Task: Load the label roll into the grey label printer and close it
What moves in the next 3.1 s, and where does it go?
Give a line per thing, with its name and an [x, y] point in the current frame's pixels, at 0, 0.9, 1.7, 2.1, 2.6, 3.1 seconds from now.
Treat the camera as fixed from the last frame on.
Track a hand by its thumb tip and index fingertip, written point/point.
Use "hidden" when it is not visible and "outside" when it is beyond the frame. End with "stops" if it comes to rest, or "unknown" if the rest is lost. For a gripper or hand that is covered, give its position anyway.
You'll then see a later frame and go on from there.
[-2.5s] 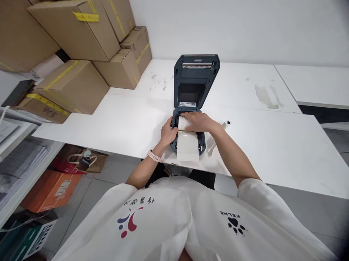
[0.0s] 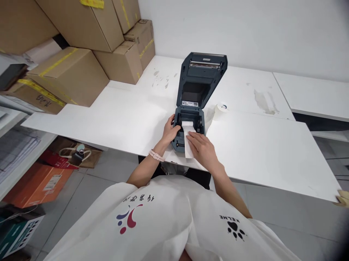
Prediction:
grey label printer: [191, 111] [191, 111] [191, 111] [191, 111] [192, 126] [190, 129]
left hand: [179, 126]/[177, 114] [182, 126]/[177, 114] [184, 125]/[177, 115] [187, 151]/[172, 131] [169, 130]/[167, 123] [186, 138]/[178, 127]
right hand: [189, 141]/[183, 137] [185, 153]/[179, 141] [185, 157]/[179, 145] [243, 72]/[238, 61] [207, 129]/[206, 114] [201, 143]/[213, 132]

